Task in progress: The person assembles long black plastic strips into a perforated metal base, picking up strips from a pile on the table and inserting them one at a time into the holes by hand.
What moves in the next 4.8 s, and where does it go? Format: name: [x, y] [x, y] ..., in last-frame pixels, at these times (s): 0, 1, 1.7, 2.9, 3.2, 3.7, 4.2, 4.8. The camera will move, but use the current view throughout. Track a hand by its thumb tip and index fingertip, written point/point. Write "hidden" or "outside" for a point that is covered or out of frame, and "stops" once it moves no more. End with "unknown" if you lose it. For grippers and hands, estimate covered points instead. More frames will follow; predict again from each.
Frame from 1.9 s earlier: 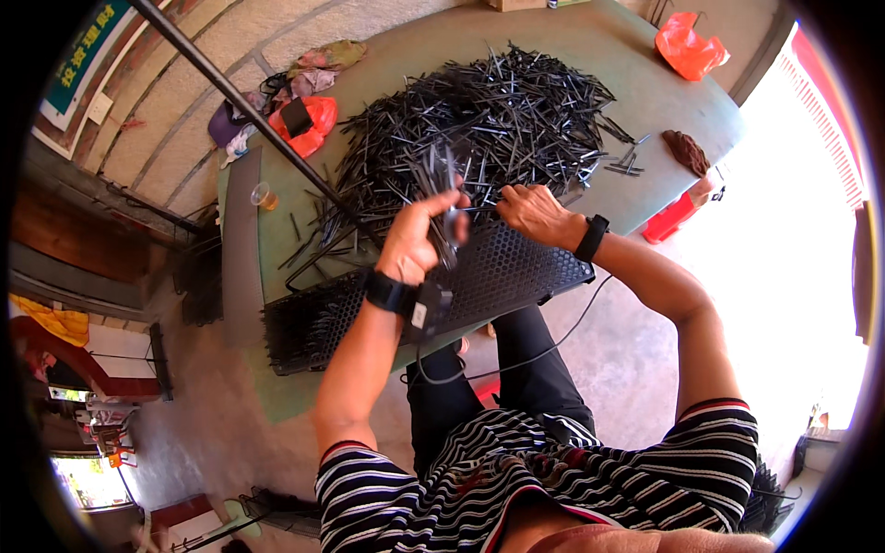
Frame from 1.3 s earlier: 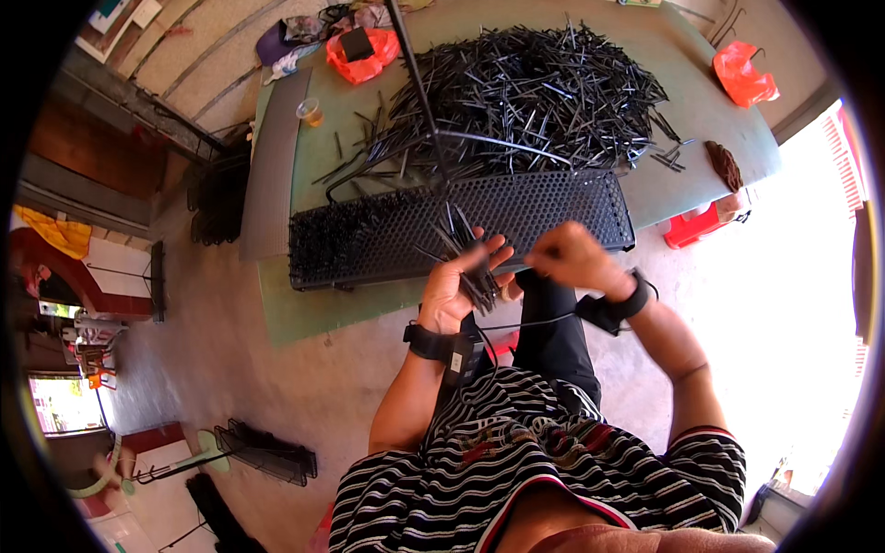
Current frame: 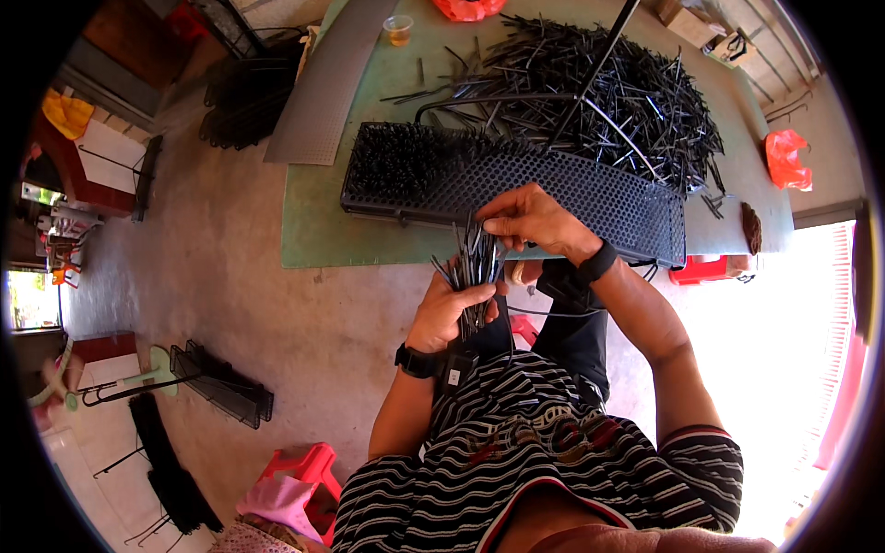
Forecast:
bundle of black plastic strips: [473, 274] [483, 250] [490, 254] [471, 259] [458, 259] [435, 261] stops
left hand: [493, 287]/[491, 260] [504, 265]/[502, 253] [505, 256]/[506, 247] [476, 234]/[482, 225] [475, 249]/[470, 240] [450, 254]/[447, 239] [444, 249]/[437, 237] [452, 249]/[445, 235]
right hand: [486, 227]/[480, 222] [524, 186]/[522, 185] [521, 287]/[519, 264] [512, 265]/[504, 244] [505, 235]/[504, 228] [494, 163]/[498, 152] [467, 163]/[469, 153] [477, 158]/[478, 156]

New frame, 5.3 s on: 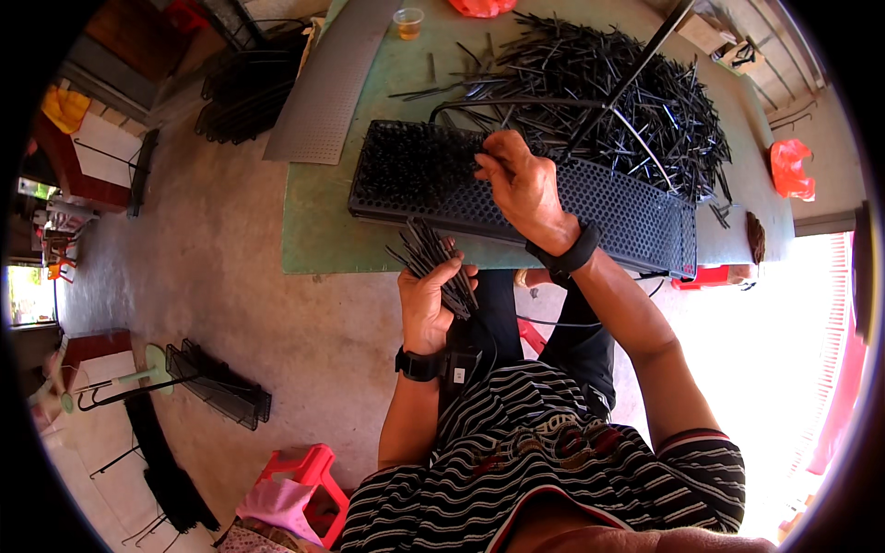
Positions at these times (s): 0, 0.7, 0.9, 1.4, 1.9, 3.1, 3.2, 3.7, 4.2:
bundle of black plastic strips: [441, 265] [445, 262] [443, 264] [442, 265] [443, 264] [460, 266] [459, 266] [455, 263] [451, 270]
black plastic strip: hidden [475, 209] [475, 178] hidden hidden hidden hidden hidden hidden
left hand: [457, 259]/[451, 245] [462, 255]/[458, 240] [459, 256]/[454, 245] [462, 256]/[450, 248] [462, 257]/[455, 244] [482, 257]/[476, 248] [473, 250]/[470, 242] [465, 249]/[467, 238] [465, 258]/[464, 243]
right hand: [485, 158]/[489, 147] [488, 179]/[489, 173] [491, 170]/[490, 157] [468, 179]/[466, 170] [486, 175]/[490, 158] [475, 226]/[481, 221] [480, 224]/[483, 221] [486, 202]/[487, 201] [484, 202]/[482, 206]

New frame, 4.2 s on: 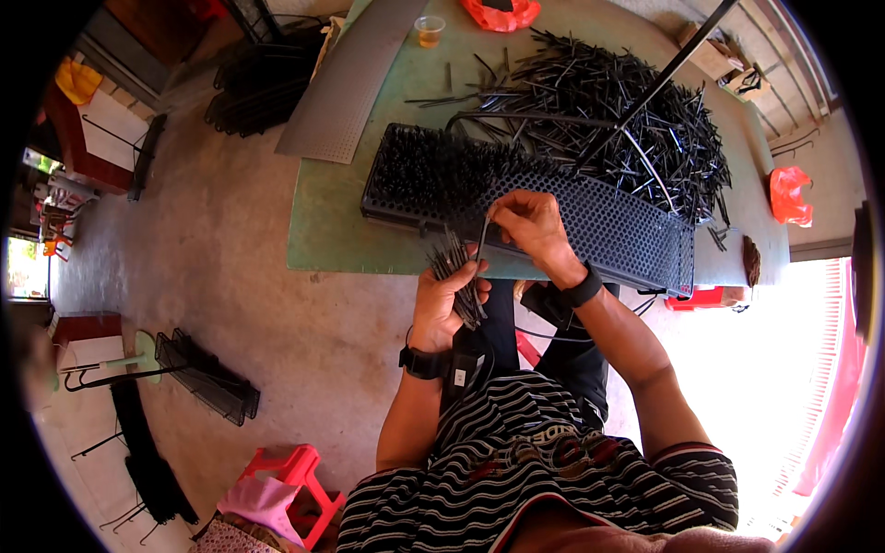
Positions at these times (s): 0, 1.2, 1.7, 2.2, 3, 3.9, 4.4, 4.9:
bundle of black plastic strips: [458, 276] [444, 281] [469, 286] [475, 290] [471, 289] [490, 282] [497, 261] [489, 265]
left hand: [473, 265]/[471, 250] [461, 278]/[461, 266] [486, 280]/[487, 270] [495, 291]/[496, 277] [488, 290]/[488, 279] [505, 276]/[507, 258] [513, 255]/[507, 233] [510, 266]/[505, 254]
right hand: [495, 212]/[491, 216] [470, 194]/[465, 186] [482, 254]/[474, 242] [482, 220]/[483, 214] [464, 227]/[465, 211] [520, 172]/[517, 164] [534, 254]/[484, 254] [514, 260]/[516, 251]

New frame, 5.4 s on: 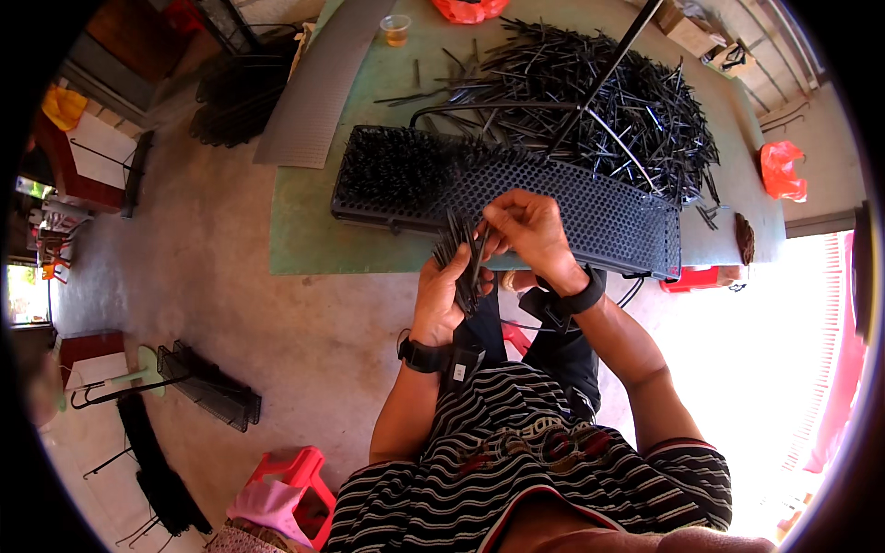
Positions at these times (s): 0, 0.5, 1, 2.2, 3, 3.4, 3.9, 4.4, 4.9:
black plastic strip: [480, 250] [484, 158] [478, 152] hidden hidden hidden hidden hidden hidden
left hand: [467, 248]/[475, 242] [469, 260]/[470, 245] [458, 255]/[469, 241] [477, 261]/[485, 244] [476, 256]/[477, 246] [475, 264]/[474, 248] stops
right hand: [491, 210]/[489, 212] [492, 152]/[499, 147] [484, 148]/[490, 143] [475, 213]/[478, 213] [484, 215]/[486, 218] [491, 158]/[495, 143] [472, 176]/[470, 164] [482, 235]/[476, 225] [484, 212]/[476, 210]

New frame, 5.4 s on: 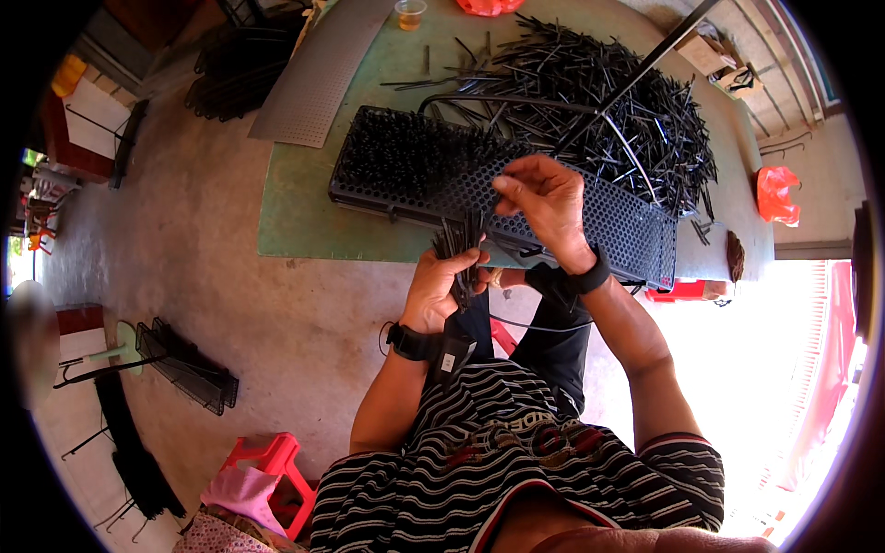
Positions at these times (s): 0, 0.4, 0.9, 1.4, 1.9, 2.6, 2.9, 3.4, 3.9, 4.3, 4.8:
bundle of black plastic strips: [462, 253] [462, 251] [449, 260] [406, 286] [429, 279] [438, 258] [439, 257] [441, 257] [460, 257] [452, 261] [435, 259]
black plastic strip: [489, 217] [485, 155] hidden hidden hidden hidden hidden hidden hidden hidden hidden
black plastic strip: hidden hidden hidden [464, 326] [472, 297] [469, 250] [479, 175] hidden hidden hidden hidden
left hand: [473, 248]/[478, 242] [478, 246]/[482, 235] [465, 250]/[469, 237] [420, 275]/[423, 260] [445, 270]/[450, 256] [456, 246]/[460, 238] [455, 249]/[456, 237] [462, 250]/[458, 238] [482, 258]/[480, 244] [467, 250]/[470, 240] [455, 248]/[452, 239]
right hand: [501, 179]/[506, 170] [491, 148]/[502, 142] [466, 173]/[472, 165] [472, 328]/[472, 322] [493, 310]/[477, 287] [480, 213]/[480, 211] [490, 163]/[500, 162] [469, 175]/[474, 168] [477, 206]/[476, 201] [477, 208]/[473, 206] [488, 175]/[488, 170]

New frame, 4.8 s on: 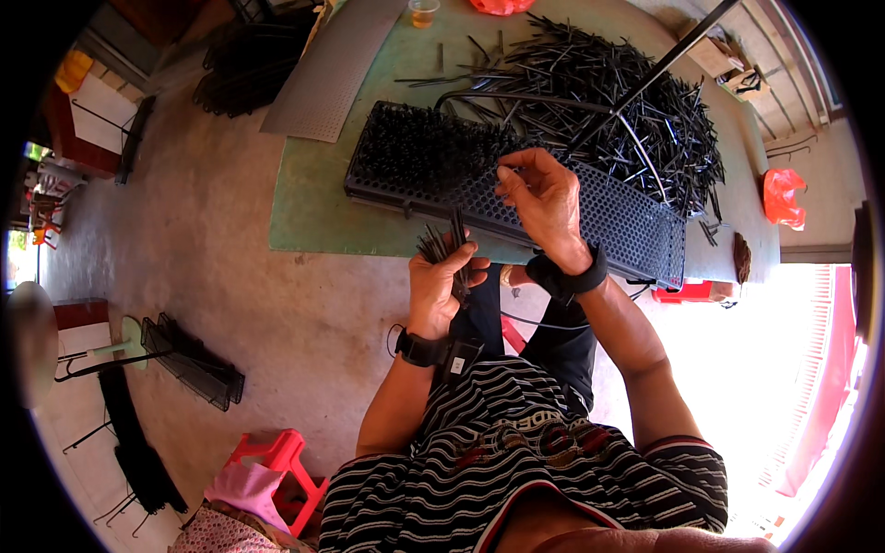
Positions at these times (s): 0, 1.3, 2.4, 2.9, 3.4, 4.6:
bundle of black plastic strips: [449, 254] [459, 252] [479, 265] [496, 305] [490, 261] [438, 248]
left hand: [469, 244]/[466, 235] [479, 244]/[479, 232] [499, 256]/[509, 247] [523, 290]/[529, 286] [492, 253]/[503, 247] [458, 249]/[456, 244]
right hand: [504, 172]/[503, 166] [506, 168]/[508, 157] [498, 243]/[486, 222] [517, 288]/[494, 256] [494, 287]/[493, 302] [495, 192]/[495, 184]

